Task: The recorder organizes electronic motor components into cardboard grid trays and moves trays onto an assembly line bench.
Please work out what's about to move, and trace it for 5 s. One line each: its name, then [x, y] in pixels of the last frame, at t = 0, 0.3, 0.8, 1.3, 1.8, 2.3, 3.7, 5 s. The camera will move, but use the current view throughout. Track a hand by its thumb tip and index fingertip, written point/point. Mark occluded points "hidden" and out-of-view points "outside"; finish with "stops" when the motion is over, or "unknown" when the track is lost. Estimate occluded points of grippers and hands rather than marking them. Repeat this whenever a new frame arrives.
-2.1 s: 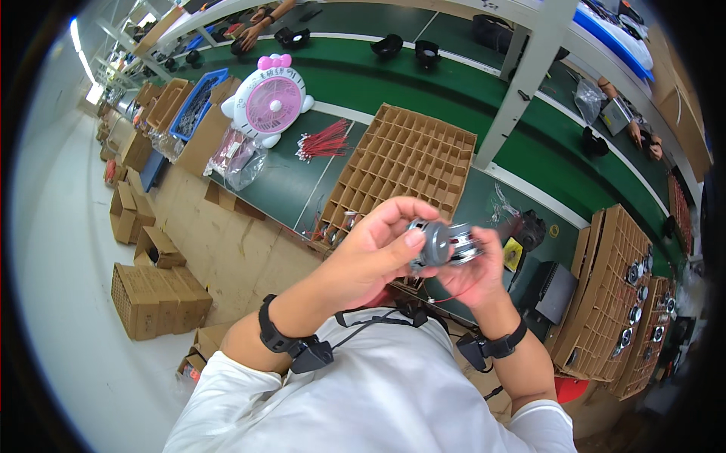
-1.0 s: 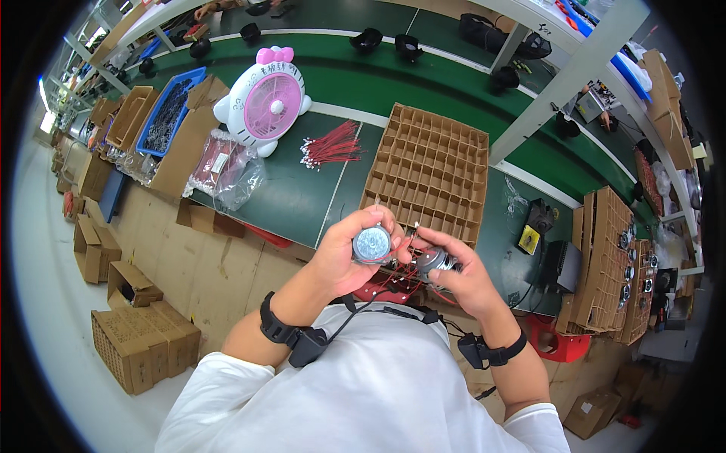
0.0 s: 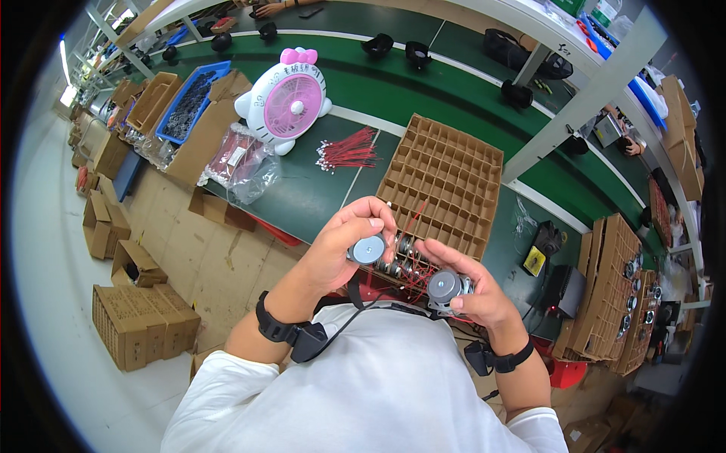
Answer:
round metal speaker with red wires: [366, 250] [380, 273] [338, 237] [346, 251] [372, 270] [385, 279] [402, 270] [386, 238]
round metal speaker with red wires: [444, 287] [487, 229] [514, 271] [498, 275] [489, 273] stops
round metal speaker with red wires: [451, 301] [487, 250] [515, 277] [507, 276] [497, 274] stops
left hand: [375, 220]/[387, 223] [402, 258]/[405, 260] [327, 211]/[354, 214] [337, 223]/[367, 234] [369, 245]/[400, 259] [383, 254]/[403, 273] [374, 232]/[378, 236] [375, 226]/[379, 222]
right hand: [444, 309]/[428, 243] [510, 234]/[470, 193] [507, 273]/[517, 257] [498, 278]/[506, 257] [379, 293]/[381, 252] [383, 298]/[384, 263] [393, 278]/[391, 267] [390, 246]/[392, 227]

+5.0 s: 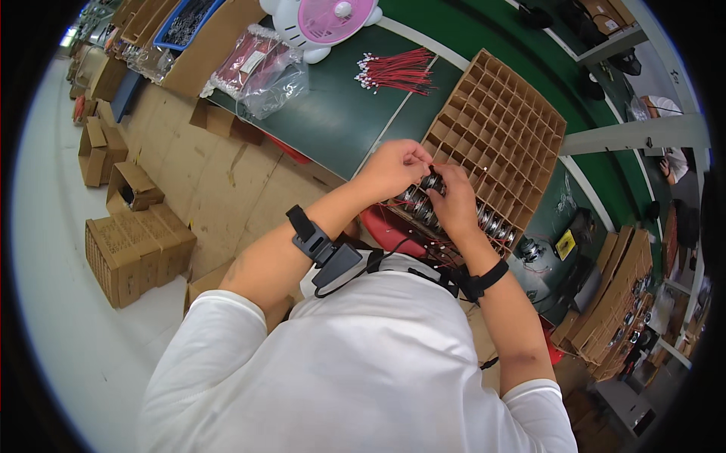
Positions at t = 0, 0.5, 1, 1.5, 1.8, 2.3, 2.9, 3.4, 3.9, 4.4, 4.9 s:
round metal speaker with red wires: [528, 250] [528, 250] [524, 246] [521, 253] [522, 259] [526, 243] [531, 226] [491, 186] [454, 179] [414, 170] [414, 167]
round metal speaker with red wires: [535, 254] [535, 254] [528, 252] [526, 262] [526, 269] [525, 262] hidden hidden hidden [520, 257] [520, 257]
left hand: [423, 168]/[427, 163] [468, 195]/[467, 188] [457, 187]/[469, 161] [500, 244]/[507, 228] [516, 268]/[514, 252] [524, 257]/[512, 233] [518, 251]/[513, 214] [419, 204]/[426, 186] [414, 201]/[416, 186] [415, 190]/[413, 158] [412, 183]/[413, 156]
right hand: [432, 193]/[439, 171] [554, 246]/[553, 242] [514, 256]/[531, 243] [515, 263]/[524, 251] [511, 273]/[527, 258] [515, 268]/[529, 254] [522, 231]/[529, 211] [486, 200]/[490, 161] [470, 163]/[448, 173] [430, 170]/[411, 178] [453, 194]/[441, 194]

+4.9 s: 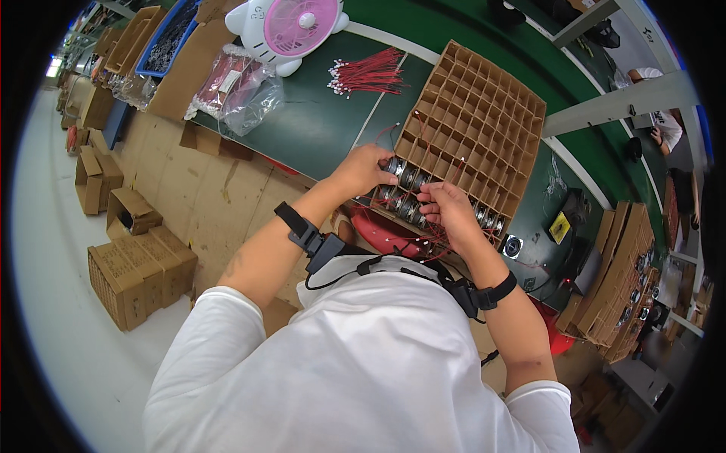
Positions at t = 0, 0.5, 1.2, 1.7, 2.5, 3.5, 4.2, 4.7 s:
round metal speaker with red wires: [512, 246] [512, 246] [512, 246] [524, 243] [527, 222] [433, 197] [436, 181] [429, 145]
left hand: [393, 183]/[391, 156] [386, 181]/[389, 159] [386, 170]/[382, 159] [391, 173]/[388, 153] [494, 250]/[495, 219] [393, 192]/[394, 194] [429, 148]/[422, 150] [406, 124]/[400, 114]
right hand: [434, 189]/[422, 190] [463, 202]/[455, 200] [511, 256]/[519, 244] [512, 253]/[524, 237] [532, 235]/[509, 192] [420, 219]/[425, 184] [419, 190]/[433, 181] [446, 132]/[442, 145]

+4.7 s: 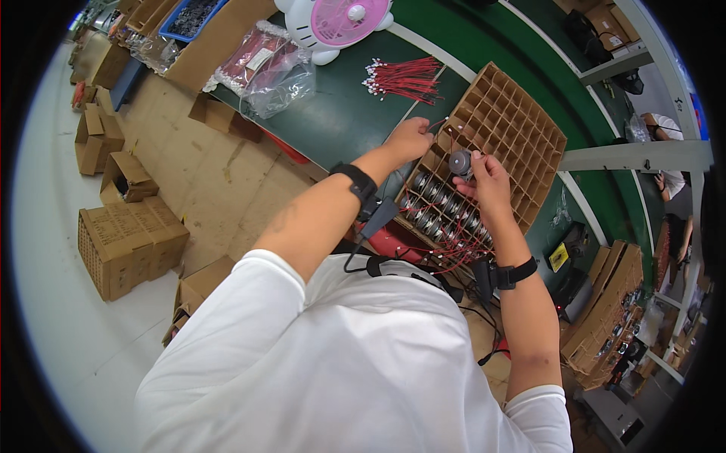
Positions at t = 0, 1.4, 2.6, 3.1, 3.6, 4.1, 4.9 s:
round metal speaker with red wires: [461, 163] [433, 158] hidden hidden hidden [434, 157] [434, 157]
round metal speaker with red wires: hidden hidden [626, 300] [624, 300] [635, 353] [566, 291] [462, 209]
left hand: [434, 135]/[428, 124] [422, 166]/[429, 157] [401, 149]/[402, 144] [402, 187]/[405, 178] [564, 256]/[570, 252] [536, 260]/[507, 238] [423, 200]/[422, 194]
right hand: [476, 152]/[468, 163] [455, 148]/[456, 150] [599, 337]/[601, 341] [618, 297]/[622, 302] [629, 365]/[637, 335] [553, 309]/[570, 266] [450, 219]/[461, 193]

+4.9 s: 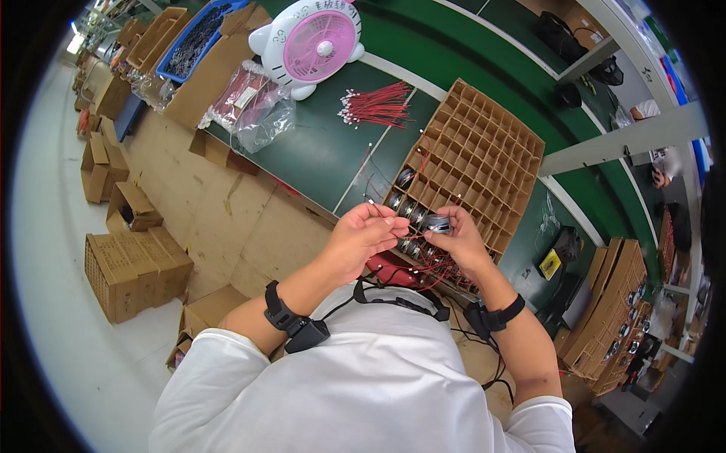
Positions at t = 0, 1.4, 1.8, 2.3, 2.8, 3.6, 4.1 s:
round metal speaker with red wires: [438, 225] [424, 186] [418, 187] stops
left hand: [391, 218]/[391, 213] [401, 176]/[402, 173] [396, 151]/[394, 149] [390, 136]/[388, 132] [357, 179]/[357, 172] [366, 192]/[370, 179] [407, 197]/[413, 188]
right hand: [426, 235]/[437, 210] [435, 183]/[435, 178] [432, 174]/[429, 175] [424, 187]/[424, 182] [397, 231]/[389, 201] [602, 345]/[616, 346] [605, 351]/[616, 348]

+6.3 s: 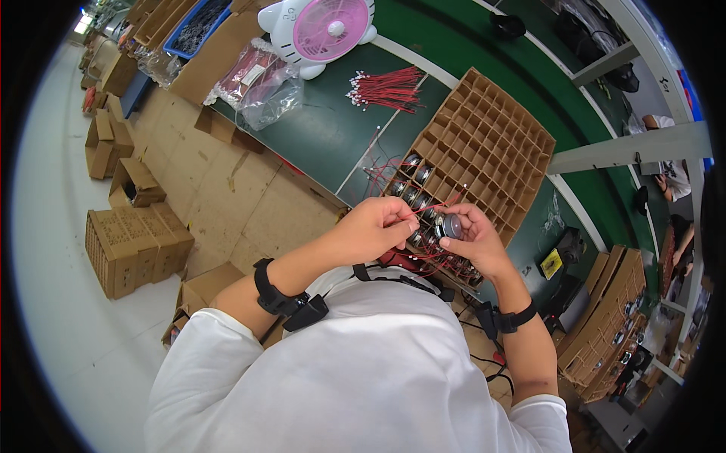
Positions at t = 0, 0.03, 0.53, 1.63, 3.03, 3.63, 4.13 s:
round metal speaker with red wires: [449, 228] [448, 228] [445, 227] [448, 192] hidden hidden hidden
left hand: [414, 227]/[413, 230] [414, 226]/[415, 229] [429, 216]/[427, 221] [438, 139]/[432, 133] [363, 122]/[364, 114] [367, 147]/[370, 141] [449, 189]/[452, 186]
right hand: [443, 243]/[444, 210] [443, 242]/[443, 210] [437, 241]/[433, 218] [432, 201]/[447, 176] [569, 330]/[572, 326] [609, 330]/[619, 330] [610, 348]/[616, 341]

